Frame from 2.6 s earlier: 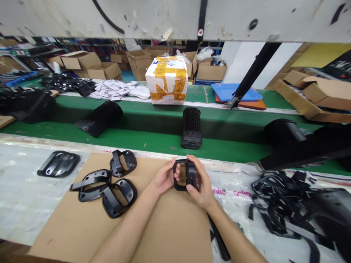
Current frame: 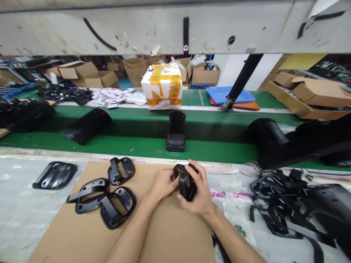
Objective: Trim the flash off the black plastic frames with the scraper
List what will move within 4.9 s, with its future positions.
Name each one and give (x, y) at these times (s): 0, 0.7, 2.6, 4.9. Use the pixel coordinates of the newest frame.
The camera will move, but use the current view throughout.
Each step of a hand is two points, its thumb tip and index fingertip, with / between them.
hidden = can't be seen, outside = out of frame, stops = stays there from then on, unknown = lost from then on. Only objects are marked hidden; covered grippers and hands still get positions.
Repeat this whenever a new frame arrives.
black plastic frame with handle: (185, 182) (174, 172) (185, 174) (176, 193)
mallet-like tool wrapped in white tape: (217, 243) (217, 243) (188, 206) hidden
left hand: (179, 177)/(175, 184) (171, 170)/(171, 173) (171, 174)/(174, 162) (175, 172)/(175, 179)
right hand: (179, 193)/(185, 166) (193, 177)/(193, 171) (195, 212)/(195, 207) unknown

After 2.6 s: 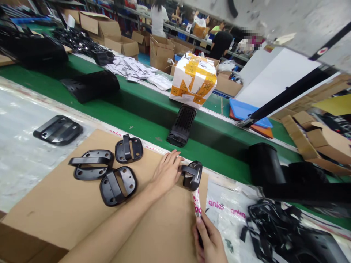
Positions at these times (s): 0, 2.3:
black plastic frame with handle: (191, 175) (182, 192)
left hand: (177, 171)/(184, 160) (187, 172)/(183, 177)

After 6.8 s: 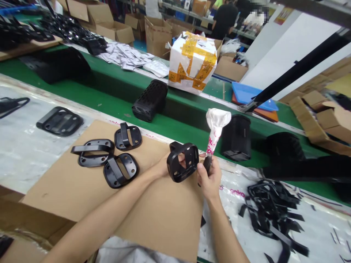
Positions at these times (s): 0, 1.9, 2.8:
black plastic frame with handle: (183, 161) (183, 171) (190, 164)
mallet-like tool wrapped in white tape: (211, 146) hidden (222, 172)
left hand: (189, 155)/(189, 160) (181, 158)/(177, 163) (177, 159)/(186, 145)

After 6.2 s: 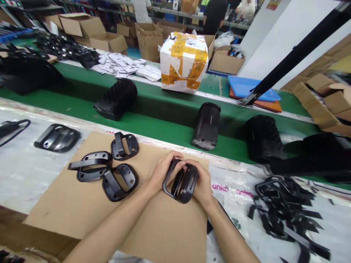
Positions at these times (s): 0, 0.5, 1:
black plastic frame with handle: (181, 181) (181, 178) (194, 161)
right hand: (186, 169)/(183, 163) (188, 166)/(185, 160) (196, 160)/(189, 154)

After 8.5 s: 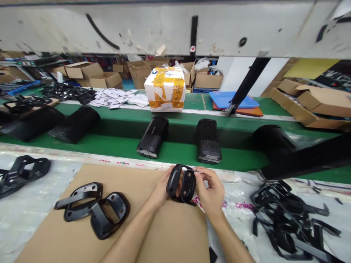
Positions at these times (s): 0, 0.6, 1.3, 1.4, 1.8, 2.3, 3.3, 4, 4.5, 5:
black plastic frame: (180, 183) (187, 188) (183, 189) (184, 190) (184, 190) (186, 190) (202, 187) hidden hidden (178, 179)
black U-shaped plastic handle strip: (189, 184) (180, 176) (176, 183) (176, 184) (172, 187) (174, 188) (184, 181) (191, 177) (188, 177) (168, 171)
left hand: (178, 170)/(181, 171) (187, 180)/(185, 170) (183, 174)/(184, 175) (184, 175)/(184, 176) (176, 167)/(178, 180) (177, 169)/(178, 178) (184, 173)/(188, 187) (187, 179)/(187, 189) (188, 179)/(188, 189) (176, 176)/(174, 181)
right hand: (197, 173)/(196, 172) (196, 173)/(197, 173) (191, 174)/(190, 172) (191, 174)/(189, 172) (191, 175)/(188, 172) (190, 177)/(186, 170) (202, 173)/(200, 167) unknown

